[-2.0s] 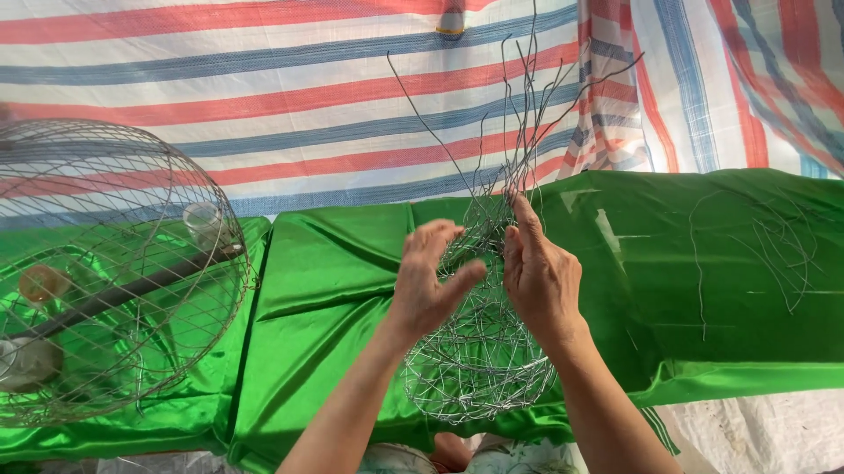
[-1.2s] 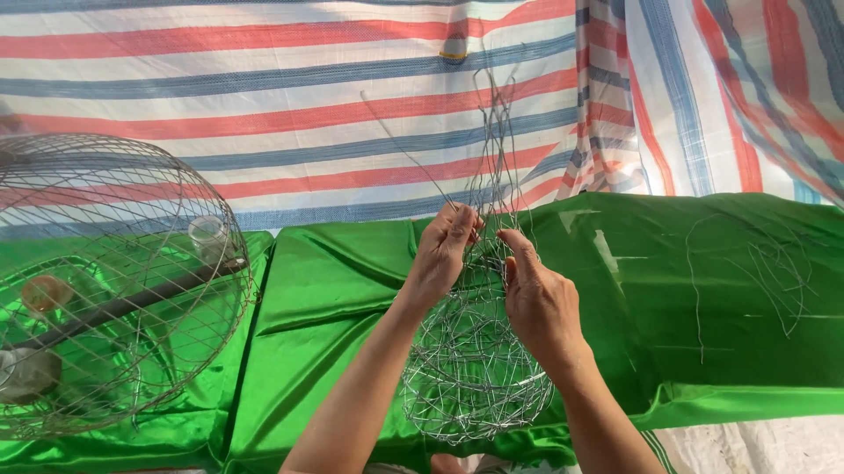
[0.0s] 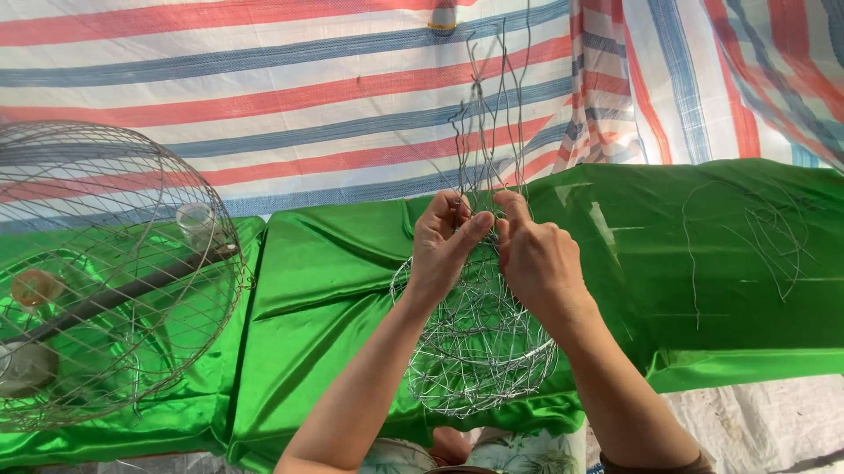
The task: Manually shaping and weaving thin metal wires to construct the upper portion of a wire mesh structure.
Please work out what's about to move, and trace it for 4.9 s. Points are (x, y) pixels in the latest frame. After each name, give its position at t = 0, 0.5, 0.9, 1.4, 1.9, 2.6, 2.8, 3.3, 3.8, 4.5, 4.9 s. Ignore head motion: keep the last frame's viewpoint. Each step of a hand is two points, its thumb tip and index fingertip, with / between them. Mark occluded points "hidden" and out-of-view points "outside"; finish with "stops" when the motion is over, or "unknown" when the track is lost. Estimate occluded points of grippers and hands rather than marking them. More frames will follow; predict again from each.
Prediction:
woven silver wire basket: (477, 313) (478, 310) (481, 308) (489, 302) (490, 297) (489, 298) (486, 298) (510, 314) (487, 314) (438, 331) (443, 330)
left hand: (490, 215)/(473, 220) (496, 227)/(481, 231) (468, 249)/(445, 201) (380, 356)/(351, 314) (452, 401)/(407, 353) (454, 403)/(410, 355) (448, 404)/(403, 357) (438, 399)/(401, 375) (450, 416)/(406, 371) (433, 443)/(375, 413) (415, 449)/(367, 410)
right hand: (499, 225)/(497, 203) (499, 239)/(487, 224) (523, 285)/(525, 259) (585, 337)/(603, 292) (558, 374)/(572, 327) (555, 374)/(560, 324) (560, 367)/(547, 328) (555, 353)/(560, 330) (551, 356)/(550, 335) (522, 362)/(513, 331) (525, 364)/(516, 331)

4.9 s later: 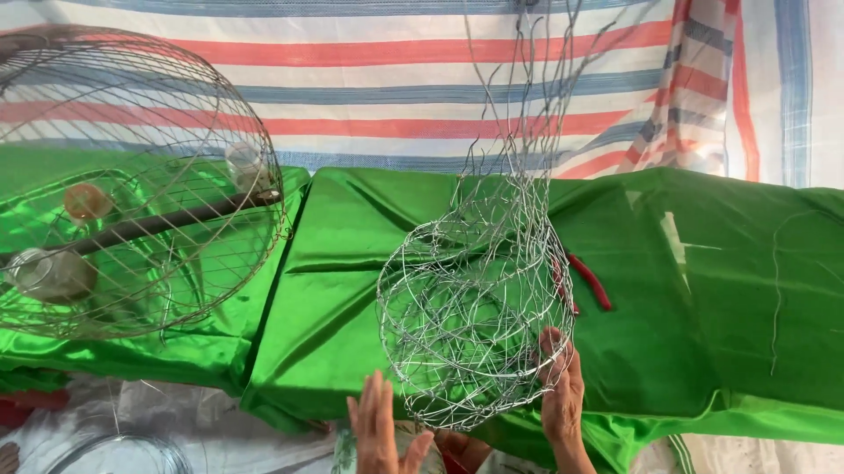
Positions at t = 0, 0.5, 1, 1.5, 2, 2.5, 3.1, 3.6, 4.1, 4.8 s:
left hand: (431, 433)/(387, 382) (474, 365)/(446, 304) (473, 357)/(451, 304) (472, 354)/(453, 305) (454, 331)/(432, 282) (441, 329)/(421, 277) (392, 299)/(375, 256) (390, 305)/(382, 266) (421, 398)/(366, 332) (408, 408)/(397, 369)
right hand: (564, 369)/(558, 332) (569, 364)/(567, 333) (545, 315)/(547, 291) (515, 305)/(519, 280) (513, 297)/(521, 268) (513, 295)/(525, 277) (575, 335)/(586, 292) (581, 349)/(583, 308) (585, 285)/(552, 248) (591, 278)/(582, 255)

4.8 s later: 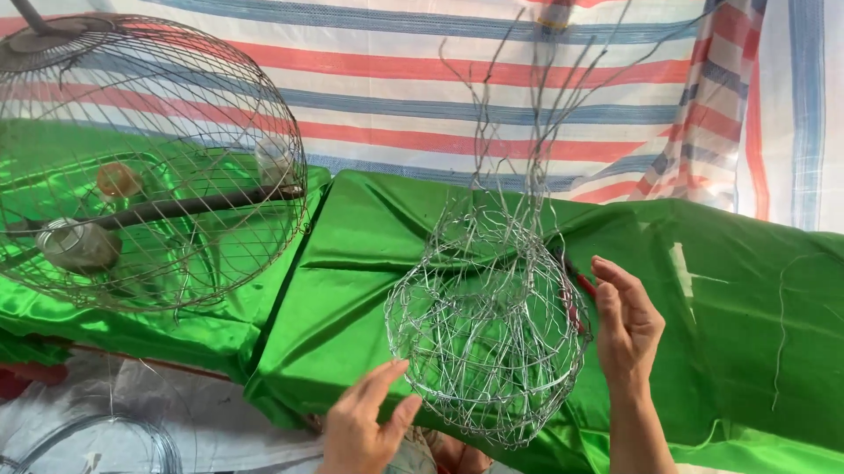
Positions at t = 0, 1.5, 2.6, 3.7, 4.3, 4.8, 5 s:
left hand: (416, 402)/(406, 364) (449, 284)/(427, 245) (463, 291)/(474, 278) (481, 302)/(478, 285) (489, 301)/(485, 284) (495, 302)/(485, 284) (499, 304)/(486, 285)
right hand: (604, 290)/(596, 268) (487, 361)/(487, 347) (485, 370)/(488, 357) (482, 363)/(484, 354) (504, 351)/(513, 332) (501, 351)/(517, 325) (499, 352)/(505, 323)

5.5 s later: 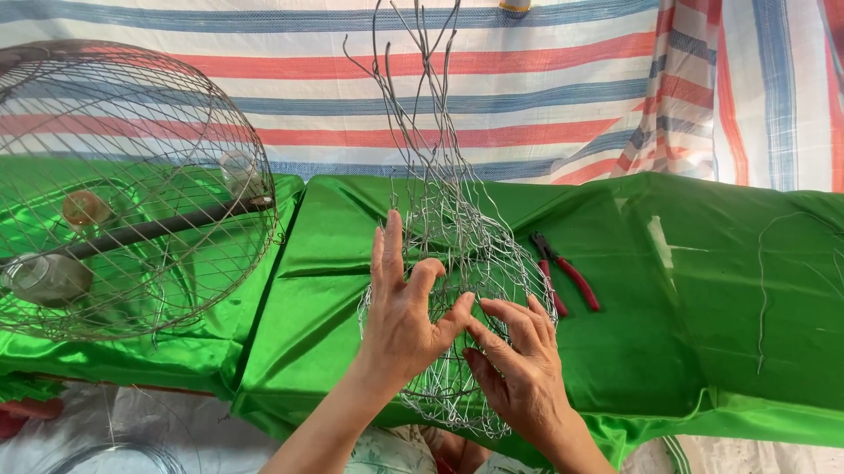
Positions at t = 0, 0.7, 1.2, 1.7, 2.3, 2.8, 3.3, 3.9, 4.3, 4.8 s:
woven silver wire basket: (458, 319) (467, 324) (452, 330) (437, 310) (442, 315) (426, 319) (418, 324) stops
left hand: (470, 301)/(444, 278) (428, 343)/(382, 284) (368, 372)/(358, 329) (333, 281)/(345, 259) (369, 294)/(358, 266) (471, 333)/(456, 336) (463, 341)/(453, 333) (463, 339)/(448, 319) (452, 360)/(438, 306) (444, 366)/(430, 302)
right hand: (469, 347)/(464, 318) (545, 326)/(547, 281) (565, 317)/(554, 284) (513, 394)/(530, 342) (517, 383)/(523, 341) (519, 315)/(486, 301) (478, 272)/(493, 294) (482, 284)/(506, 279) (484, 282)/(498, 283) (508, 275)/(517, 283)

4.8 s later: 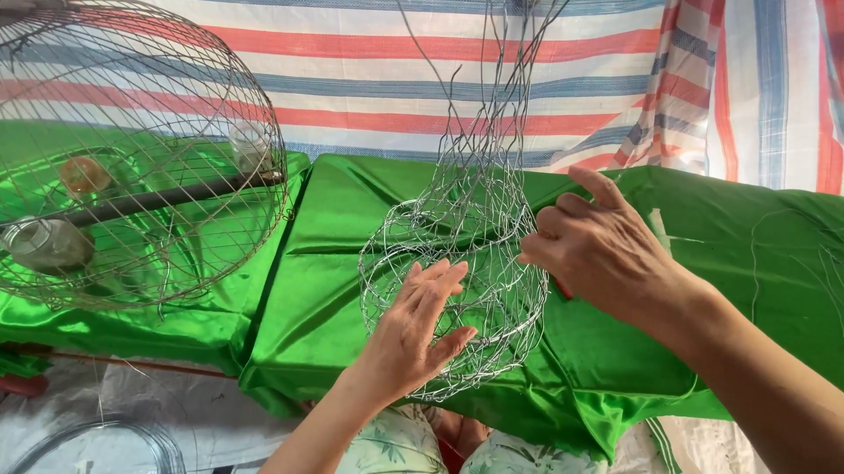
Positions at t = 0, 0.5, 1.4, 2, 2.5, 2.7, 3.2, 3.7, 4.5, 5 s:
woven silver wire basket: (455, 286) (456, 288) (458, 290) (459, 287) (463, 260) (465, 255) (476, 252) stops
left hand: (474, 335)/(462, 272) (480, 309)/(487, 286) (475, 312)/(484, 291) (477, 315)/(484, 300) (491, 301)/(480, 276) (521, 273)/(513, 245) (516, 273)/(515, 262) (534, 248)/(528, 247) (516, 256)/(521, 227) (467, 264)/(445, 217)
right hand: (536, 250)/(546, 257) (541, 233)/(548, 246) (531, 235)/(530, 245) (570, 255)/(557, 266) (533, 220)/(545, 238) (528, 228)/(549, 240) (543, 227)/(557, 235) (568, 192)/(584, 215) (598, 182)/(635, 81) (585, 245)/(588, 210)

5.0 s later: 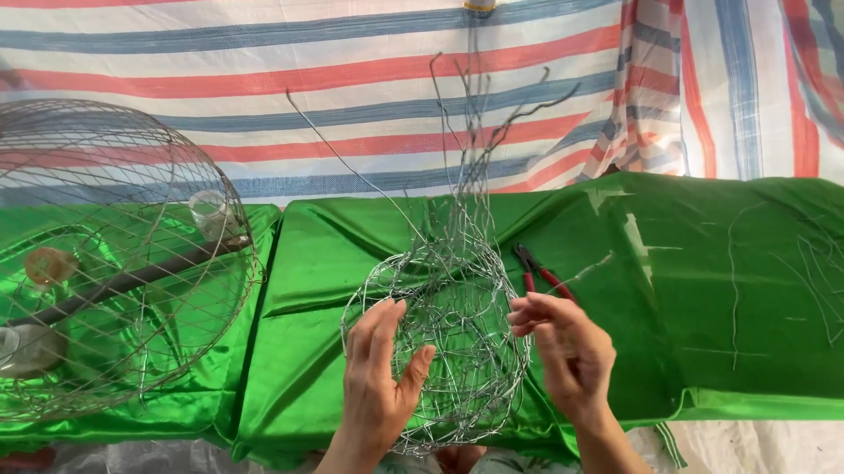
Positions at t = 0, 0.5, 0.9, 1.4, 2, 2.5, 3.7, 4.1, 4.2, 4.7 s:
woven silver wire basket: (438, 340) (432, 345) stops
left hand: (429, 349)/(400, 305) (458, 308)/(394, 235) (433, 293)/(387, 239) (438, 299)/(394, 243) (435, 294)/(390, 241) (432, 289)/(384, 239) (432, 288)/(381, 238) (433, 285)/(384, 236) stops
right hand: (541, 326)/(541, 288) (469, 329)/(467, 297) (450, 324)/(454, 317) (452, 325)/(458, 330) (461, 323)/(471, 331) (465, 325)/(476, 334) (461, 315)/(475, 326) (461, 316)/(475, 330) (459, 316)/(474, 327) (463, 325)/(473, 328)

